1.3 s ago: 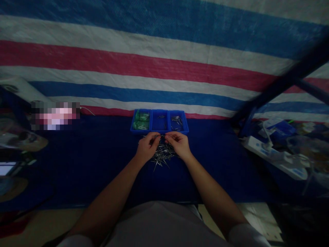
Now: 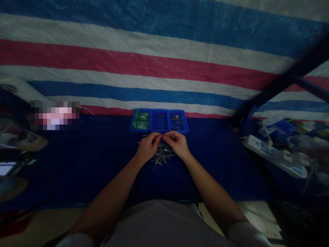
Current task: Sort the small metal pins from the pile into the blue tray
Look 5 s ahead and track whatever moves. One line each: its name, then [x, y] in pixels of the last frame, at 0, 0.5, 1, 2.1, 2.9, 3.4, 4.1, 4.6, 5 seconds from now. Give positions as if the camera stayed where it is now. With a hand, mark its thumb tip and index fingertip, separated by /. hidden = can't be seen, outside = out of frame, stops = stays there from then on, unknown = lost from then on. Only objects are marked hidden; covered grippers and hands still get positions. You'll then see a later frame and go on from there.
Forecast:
small metal pin: [162, 137] [162, 135] [163, 136] [175, 128] hidden hidden hidden hidden hidden
right hand: [164, 137]/[164, 136] [165, 135]/[165, 136] [165, 136]/[166, 136] [176, 128]/[177, 126] [163, 145]/[159, 145] [164, 138]/[163, 136] [164, 137]/[165, 132] [163, 140]/[164, 134] [164, 137]/[165, 133]

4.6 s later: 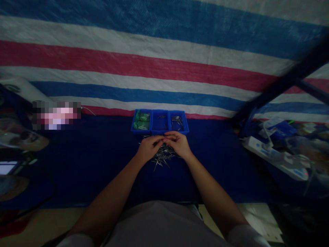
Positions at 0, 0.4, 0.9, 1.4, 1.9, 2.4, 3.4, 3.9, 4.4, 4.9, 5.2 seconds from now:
left hand: [163, 141]/[165, 138] [160, 138]/[160, 138] [159, 137]/[160, 135] [159, 137]/[159, 134] [159, 137]/[159, 134] [158, 137]/[159, 138] [159, 137]/[161, 136] [160, 138]/[160, 137] [161, 138]/[161, 137] [161, 139]/[161, 138] [159, 138]/[157, 145]

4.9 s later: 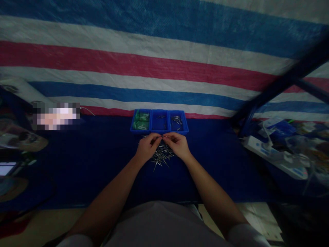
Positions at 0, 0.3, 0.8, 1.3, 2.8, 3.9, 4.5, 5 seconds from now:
small metal pin: [162, 137] [161, 138] [162, 136] [163, 138] [175, 127] hidden hidden hidden
left hand: [161, 138]/[161, 138] [159, 138]/[157, 145] [161, 140]/[163, 138] [160, 139]/[162, 138] [156, 138]/[160, 138] [154, 137]/[158, 137] [161, 139]/[163, 137] [163, 141]/[164, 141]
right hand: [163, 139]/[163, 137] [162, 140]/[161, 139] [165, 137]/[163, 136] [164, 137]/[163, 141] [176, 129]/[175, 127] [166, 142]/[161, 140] [167, 141]/[162, 139] [165, 139]/[164, 136]

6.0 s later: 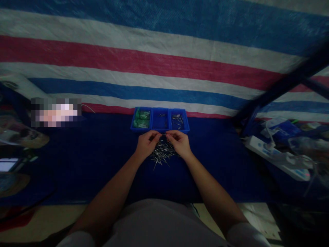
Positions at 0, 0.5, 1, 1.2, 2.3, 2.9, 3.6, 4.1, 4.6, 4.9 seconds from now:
small metal pin: [163, 134] [163, 134] [162, 134] [161, 135] [164, 135] [164, 136] [164, 134] [163, 135] [166, 135] [174, 128]
left hand: [160, 134]/[160, 136] [159, 135]/[160, 137] [159, 135]/[159, 136] [158, 134]/[157, 141] [162, 138]/[164, 136] [160, 137]/[161, 137] [165, 141]/[165, 137] [161, 137]/[162, 136] [157, 134]/[159, 139] [158, 135]/[159, 140]
right hand: [166, 135]/[166, 134] [165, 135]/[165, 133] [164, 135]/[164, 134] [163, 137]/[162, 135] [165, 135]/[165, 136] [165, 135]/[163, 142] [164, 136]/[162, 139] [165, 135]/[163, 135] [167, 133]/[167, 133] [175, 128]/[175, 128]

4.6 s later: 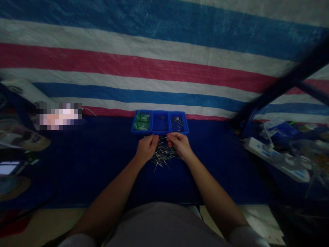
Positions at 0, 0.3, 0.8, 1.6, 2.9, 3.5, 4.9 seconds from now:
small metal pin: [166, 137] [174, 131] hidden hidden hidden hidden hidden
left hand: [157, 137]/[159, 142] [158, 137]/[159, 142] [158, 137]/[159, 142] [160, 138]/[160, 138] [158, 138]/[161, 134] [159, 138]/[161, 135] [158, 138]/[161, 137]
right hand: [167, 136]/[167, 136] [175, 130]/[175, 130] [174, 132]/[171, 130] [169, 140]/[163, 137] [164, 140]/[166, 137] [164, 140]/[166, 137] [164, 140]/[162, 137]

